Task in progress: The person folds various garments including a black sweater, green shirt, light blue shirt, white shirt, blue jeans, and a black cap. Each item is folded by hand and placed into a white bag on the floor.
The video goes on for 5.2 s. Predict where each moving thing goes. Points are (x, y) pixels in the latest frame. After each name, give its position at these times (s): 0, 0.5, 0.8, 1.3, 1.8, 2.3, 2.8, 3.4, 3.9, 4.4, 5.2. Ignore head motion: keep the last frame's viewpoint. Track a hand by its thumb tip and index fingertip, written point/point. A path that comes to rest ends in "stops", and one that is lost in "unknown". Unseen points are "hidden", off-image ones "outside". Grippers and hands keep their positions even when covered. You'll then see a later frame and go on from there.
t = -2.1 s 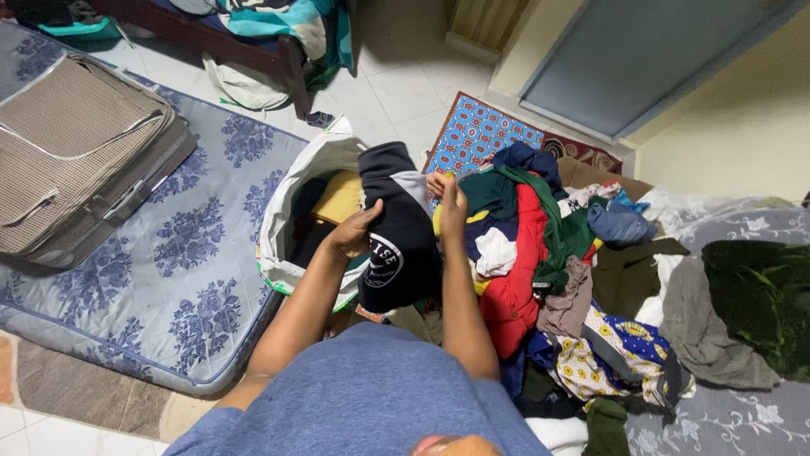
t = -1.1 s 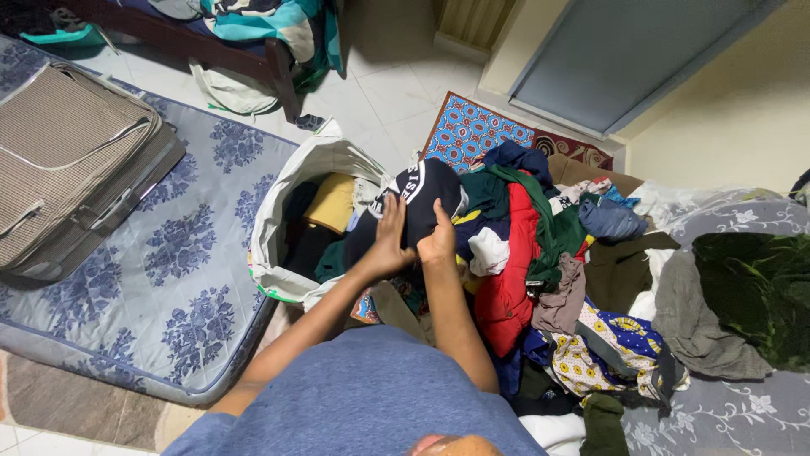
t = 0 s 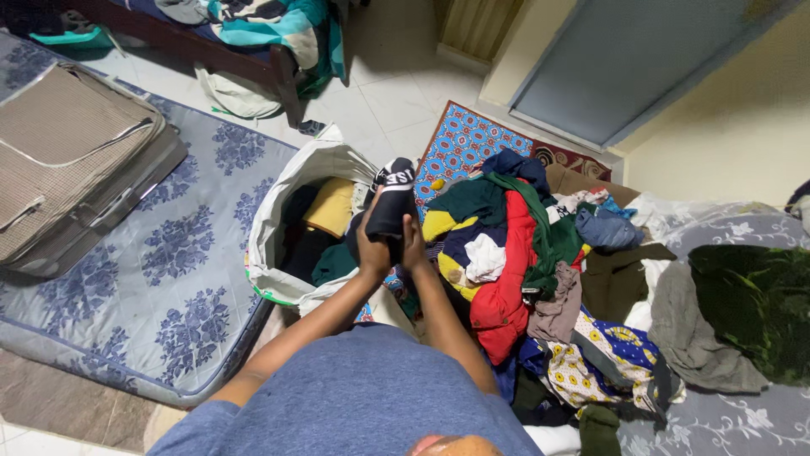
black sweater with white logo: (391, 205) (370, 220) (397, 213) (402, 221) (375, 212) (392, 219) (351, 225) (358, 224) (300, 226) (282, 242) (288, 228)
left hand: (383, 216)/(380, 190) (417, 224)/(429, 194) (405, 226)/(384, 194) (361, 218)/(384, 216) (356, 213)/(356, 203) (376, 237)/(369, 219) (324, 225)/(322, 222) (252, 241)/(241, 235) (261, 249)/(239, 244) (264, 255)/(233, 250) (253, 246)/(246, 246)
right hand: (402, 218)/(410, 193) (428, 222)/(417, 199) (440, 219)/(416, 210) (440, 228)/(417, 210) (410, 220)/(392, 214) (415, 220)/(396, 216) (372, 227)/(359, 227) (366, 222)/(370, 223) (305, 215)/(321, 213) (283, 228)/(300, 209) (299, 197)/(311, 190)

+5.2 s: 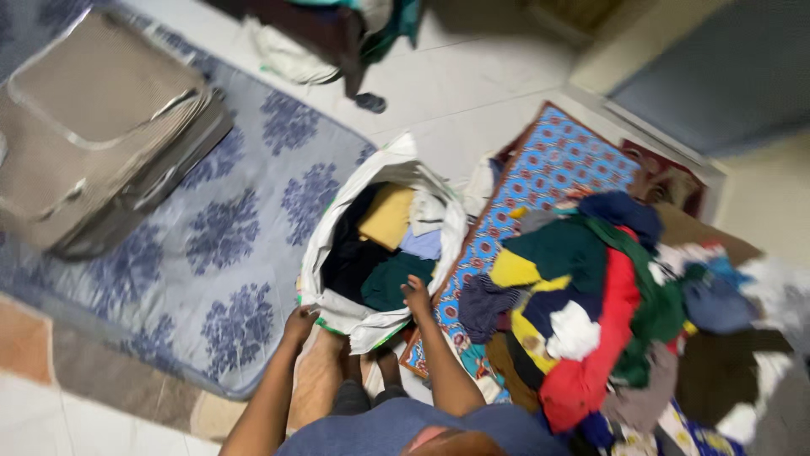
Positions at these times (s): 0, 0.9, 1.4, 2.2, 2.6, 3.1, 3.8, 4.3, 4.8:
mauve shirt: (643, 393) (643, 393) (644, 365) (617, 346) (538, 320) (508, 318) (517, 291) (496, 317) (475, 309)
left hand: (323, 307)/(314, 300) (395, 328)/(394, 316) (425, 349)/(423, 335) (676, 437)/(681, 380) (637, 376)/(660, 373) (672, 406)/(681, 355) (478, 328)/(473, 317) (508, 366)/(521, 348) (474, 367)/(458, 361)
right hand: (391, 270)/(403, 255) (678, 410)/(676, 396) (720, 421)/(714, 413) outside/(801, 455) outside/(701, 443) outside (696, 401)/(706, 390) outside (679, 427)/(674, 427)

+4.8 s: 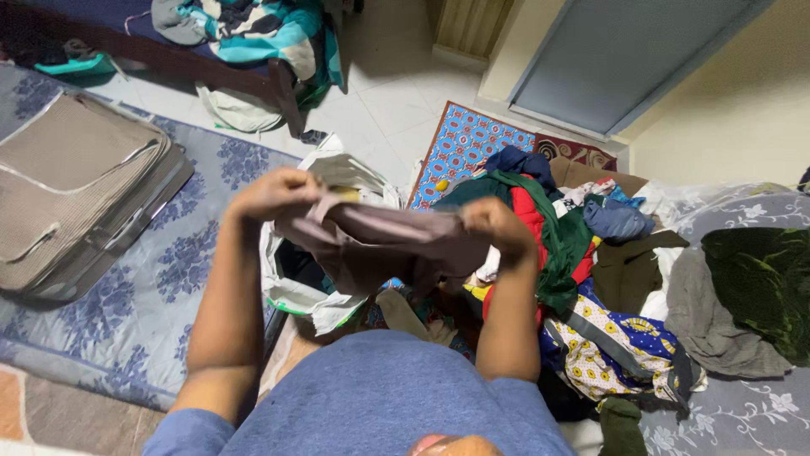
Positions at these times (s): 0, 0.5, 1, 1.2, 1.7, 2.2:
mauve shirt: (383, 243) (385, 226) (389, 228) (397, 230) (410, 240) (394, 244)
left hand: (318, 193)/(313, 197) (369, 187)/(370, 202) (402, 227)/(409, 199) (388, 206)/(388, 187) (392, 198)/(403, 207) (360, 210)/(385, 218)
right hand: (463, 216)/(469, 225) (405, 193)/(394, 197) (405, 197)/(400, 196) (419, 196)/(409, 188) (446, 190)/(442, 180) (435, 152)/(450, 172)

